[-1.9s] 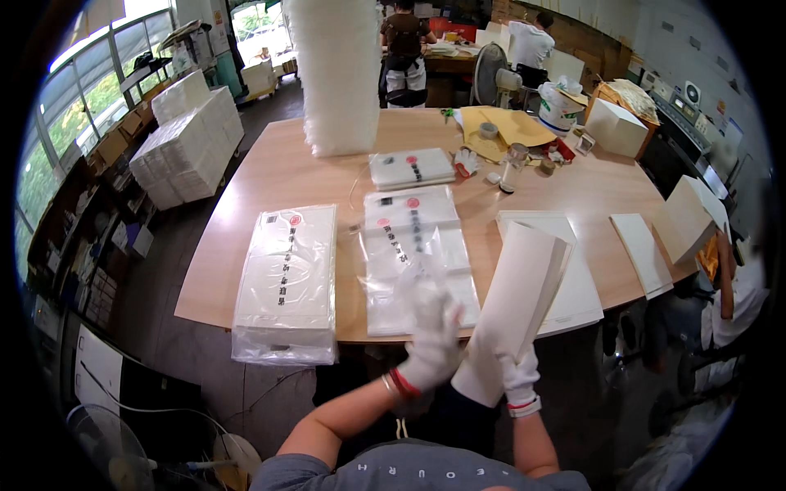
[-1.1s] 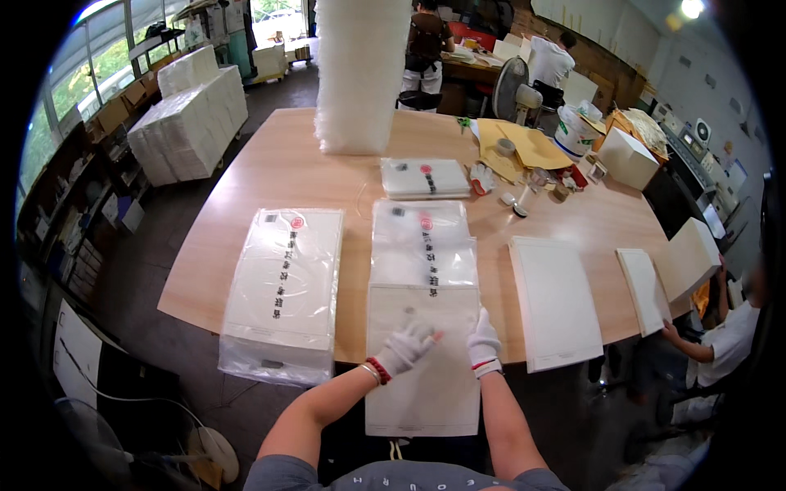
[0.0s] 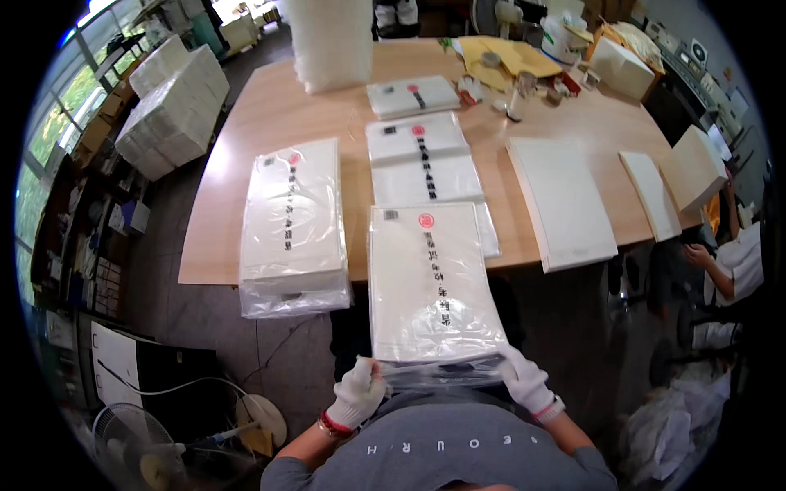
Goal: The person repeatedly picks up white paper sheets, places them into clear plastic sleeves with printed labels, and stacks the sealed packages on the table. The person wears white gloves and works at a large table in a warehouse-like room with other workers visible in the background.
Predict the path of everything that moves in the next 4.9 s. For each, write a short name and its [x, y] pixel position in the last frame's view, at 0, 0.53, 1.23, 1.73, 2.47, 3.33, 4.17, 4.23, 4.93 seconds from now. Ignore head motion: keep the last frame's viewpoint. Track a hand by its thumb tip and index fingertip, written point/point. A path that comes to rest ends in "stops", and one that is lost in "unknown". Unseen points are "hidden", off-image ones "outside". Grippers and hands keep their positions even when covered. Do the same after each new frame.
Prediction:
white paper sheets: [432, 282] [349, 232] [293, 206] stops
clear printed plastic sleeve: [434, 292] [350, 246] [293, 221] stops
white paper sheets: [562, 200] [562, 200] [562, 200] [562, 200] [562, 200] [568, 200] [531, 246] [526, 243] [439, 260]
clear printed plastic sleeve: [430, 184] [430, 184] [430, 184] [432, 184] [432, 179] [436, 198] [436, 198] [427, 200] [423, 189]
left hand: [384, 382]/[381, 378] [296, 347]/[309, 342] [397, 311]/[399, 306] [445, 229]/[438, 230] [448, 180]/[447, 166] [515, 290]/[520, 284] [455, 239]/[450, 199] [436, 216]/[423, 183] [430, 238]/[437, 224]
right hand: [502, 382]/[497, 362] [425, 300]/[418, 281] [429, 321]/[424, 319] [457, 271]/[452, 269] [434, 233]/[431, 223] [561, 256]/[567, 254] [524, 294]/[530, 278] [524, 298]/[528, 280] [477, 214]/[486, 207]

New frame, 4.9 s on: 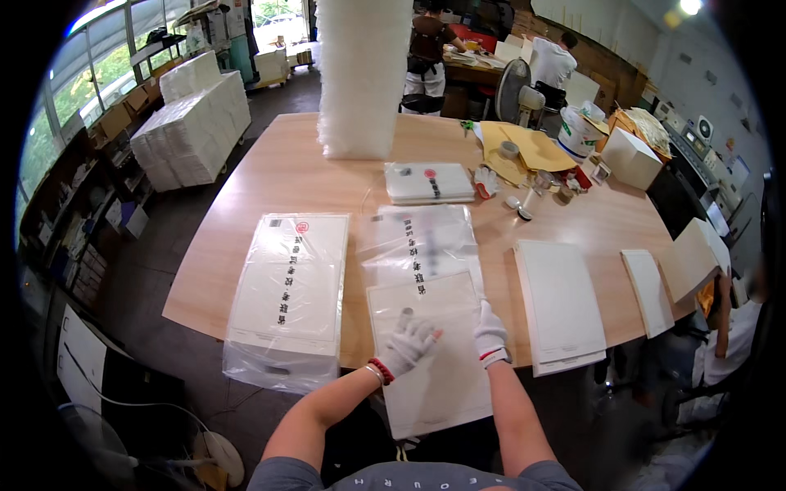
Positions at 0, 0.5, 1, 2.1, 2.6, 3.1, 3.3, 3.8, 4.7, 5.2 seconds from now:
white paper sheets: [430, 354] [427, 381] [427, 400] [292, 281] stops
clear printed plastic sleeve: [424, 282] [429, 317] [425, 402] [289, 295] stops
white paper sheets: [560, 302] [560, 302] [560, 302] [560, 302] [560, 302] [560, 302] [560, 302] [560, 302] [521, 375] [535, 356]
clear printed plastic sleeve: hidden [431, 281] [431, 281] [431, 281] [429, 286] [430, 283] [432, 284] [436, 295] [437, 304] [437, 304]
left hand: [425, 334]/[434, 322] [372, 384]/[360, 358] [369, 479]/[379, 471] [253, 383]/[254, 378] [436, 331]/[433, 324] [418, 281]/[419, 285] [434, 276]/[436, 275] [447, 321]/[444, 291] [483, 403]/[491, 380] [466, 353]/[472, 325]
right hand: [474, 313]/[483, 306] [475, 382]/[496, 356] [465, 481]/[456, 469] [355, 382]/[350, 379] [443, 399]/[436, 396] [446, 329]/[450, 328] [458, 340]/[469, 332] [462, 372]/[461, 363] [544, 401]/[530, 400] [528, 393]/[536, 374]

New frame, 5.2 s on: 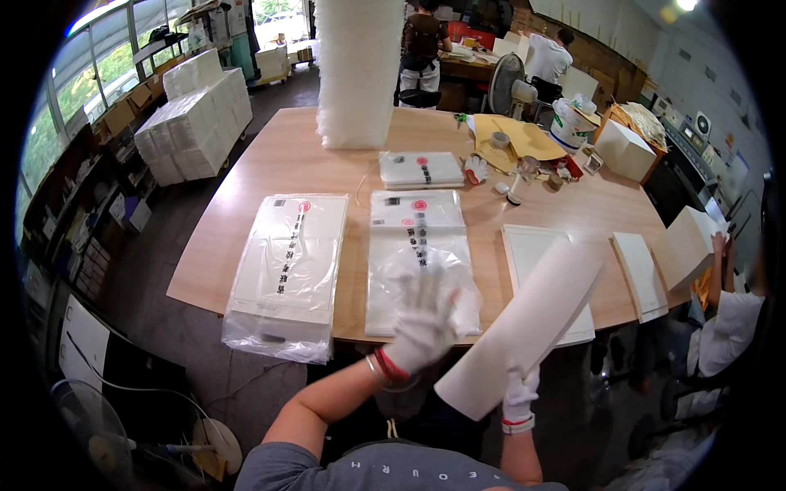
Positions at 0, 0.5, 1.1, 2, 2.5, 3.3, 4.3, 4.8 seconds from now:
white paper sheets: [521, 329] [465, 333] [461, 325] [415, 359] [424, 341] [285, 263] [284, 253] [284, 253]
clear printed plastic sleeve: [422, 273] [415, 278] [430, 278] [415, 342] [423, 352] [285, 276] [282, 267] [282, 267]
left hand: [449, 318]/[454, 290] [480, 305]/[488, 286] [495, 342]/[503, 322] [359, 401]/[359, 399] [358, 427]/[363, 424] [231, 323]/[233, 326] [329, 325]/[325, 310] [429, 294]/[424, 293]
right hand: [513, 363]/[521, 347] [479, 358]/[483, 348] [471, 338]/[482, 318] [465, 409]/[477, 379] [482, 437]/[488, 417] [326, 337]/[326, 343] [334, 367]/[342, 348] [442, 377]/[436, 371]

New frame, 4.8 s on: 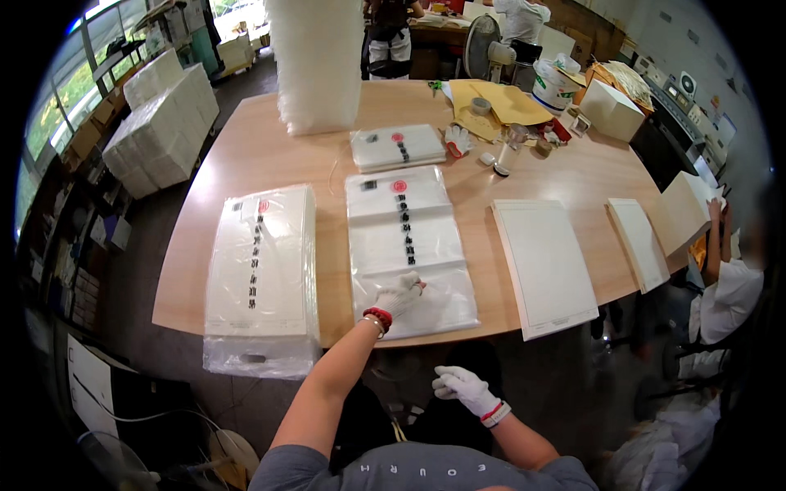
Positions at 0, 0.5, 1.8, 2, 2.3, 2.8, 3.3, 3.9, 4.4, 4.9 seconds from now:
white paper sheets: [545, 265] [545, 265] [550, 296] [520, 337] [505, 335] [543, 342] [432, 323] [417, 353] [409, 359] [341, 313]
clear printed plastic sleeve: [409, 250] [410, 249] [418, 271] [418, 271] [418, 271] [417, 274] [420, 264] [413, 306] [410, 367] [344, 325]
left hand: [422, 286]/[417, 285] [401, 241]/[403, 242] [502, 352]/[507, 349] [481, 372]/[486, 356] [480, 401]/[485, 366] [470, 271]/[473, 264] [457, 328]/[465, 309] [366, 376]/[367, 371] [354, 448]/[358, 445] [293, 437]/[305, 428]
right hand: [445, 375]/[438, 367] [445, 309]/[455, 300] [528, 347]/[530, 343] [526, 379]/[521, 368] [507, 366]/[500, 351] [527, 394]/[537, 376] [482, 310]/[502, 293] [470, 372]/[485, 340] [479, 439]/[476, 425] [417, 375]/[402, 360]

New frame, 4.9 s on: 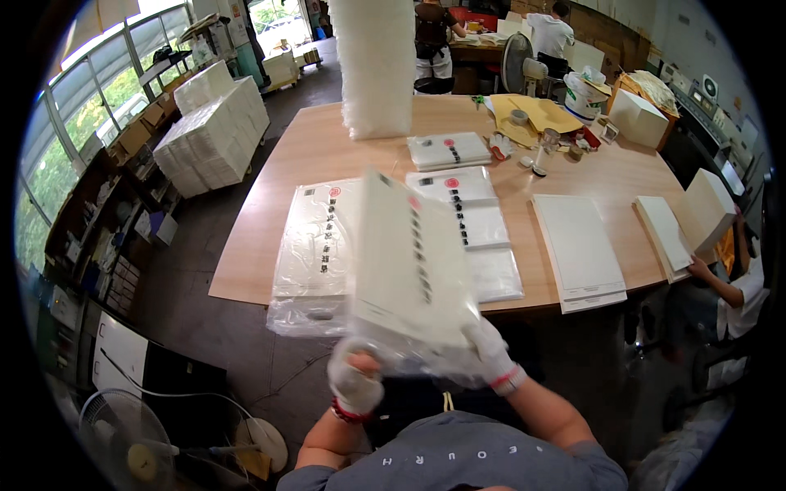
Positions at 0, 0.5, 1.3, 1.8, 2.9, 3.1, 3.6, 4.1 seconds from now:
white paper sheets: [411, 264] [332, 233] stops
clear printed plastic sleeve: [413, 276] [331, 248] stops
white paper sheets: [578, 248] [578, 248] [578, 248] [578, 248] [581, 245] [560, 300] [554, 305] [533, 322]
clear printed plastic sleeve: [469, 233] [469, 233] [464, 229] [463, 226] [471, 252] [471, 252] [471, 252] [460, 255]
left hand: [364, 362]/[374, 359] [279, 335]/[281, 332] [470, 268]/[468, 267] [464, 224]/[465, 224] [544, 336]/[549, 330] [539, 316]/[542, 318] [525, 365]/[528, 325] [479, 278]/[482, 273]
right hand: [470, 329]/[457, 319] [377, 321]/[375, 321] [482, 307]/[474, 308] [496, 277]/[508, 264] [586, 274]/[589, 276] [549, 340]/[557, 331] [544, 336]/[544, 328] [558, 367]/[561, 354]

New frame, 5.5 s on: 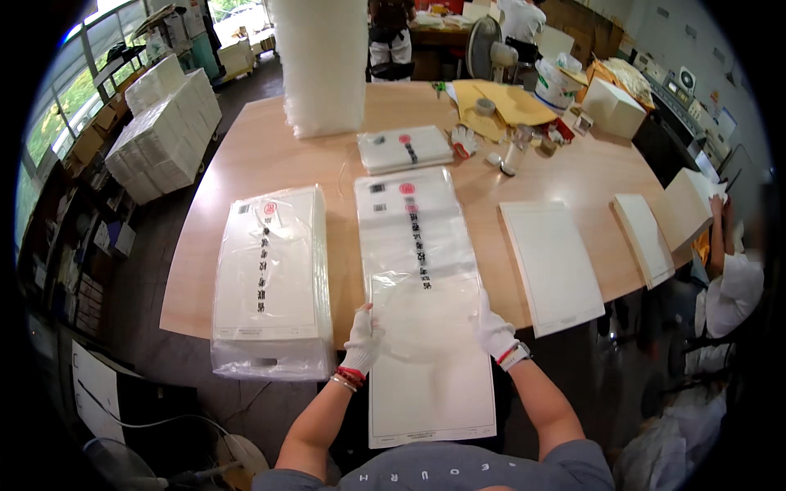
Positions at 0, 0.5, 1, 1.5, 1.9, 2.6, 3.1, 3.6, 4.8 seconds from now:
white paper sheets: [430, 356] [434, 377] [435, 359] [270, 258] [279, 262] stops
clear printed plastic sleeve: [422, 270] [434, 373] [436, 369] [270, 276] [278, 276] stops
white paper sheets: [550, 265] [550, 265] [550, 265] [550, 265] [550, 265] [550, 265] [550, 265] [550, 265] [513, 333]
clear printed plastic sleeve: [416, 239] [416, 239] [416, 239] [416, 239] [416, 239] [426, 249] [432, 253] [434, 262] [431, 271]
left hand: [372, 312]/[373, 305] [387, 463]/[383, 455] [414, 441]/[416, 439] [215, 337]/[221, 337] [300, 388]/[300, 383] [430, 291]/[427, 287] [423, 245]/[424, 244] [428, 295]/[428, 260] [491, 403]/[488, 369]
right hand: [478, 318]/[486, 291] [475, 455]/[478, 430] [497, 413]/[484, 408] [317, 353]/[312, 352] [377, 387]/[370, 383] [445, 321]/[437, 316] [441, 296]/[451, 277] [474, 344]/[476, 330] [522, 362]/[511, 351]

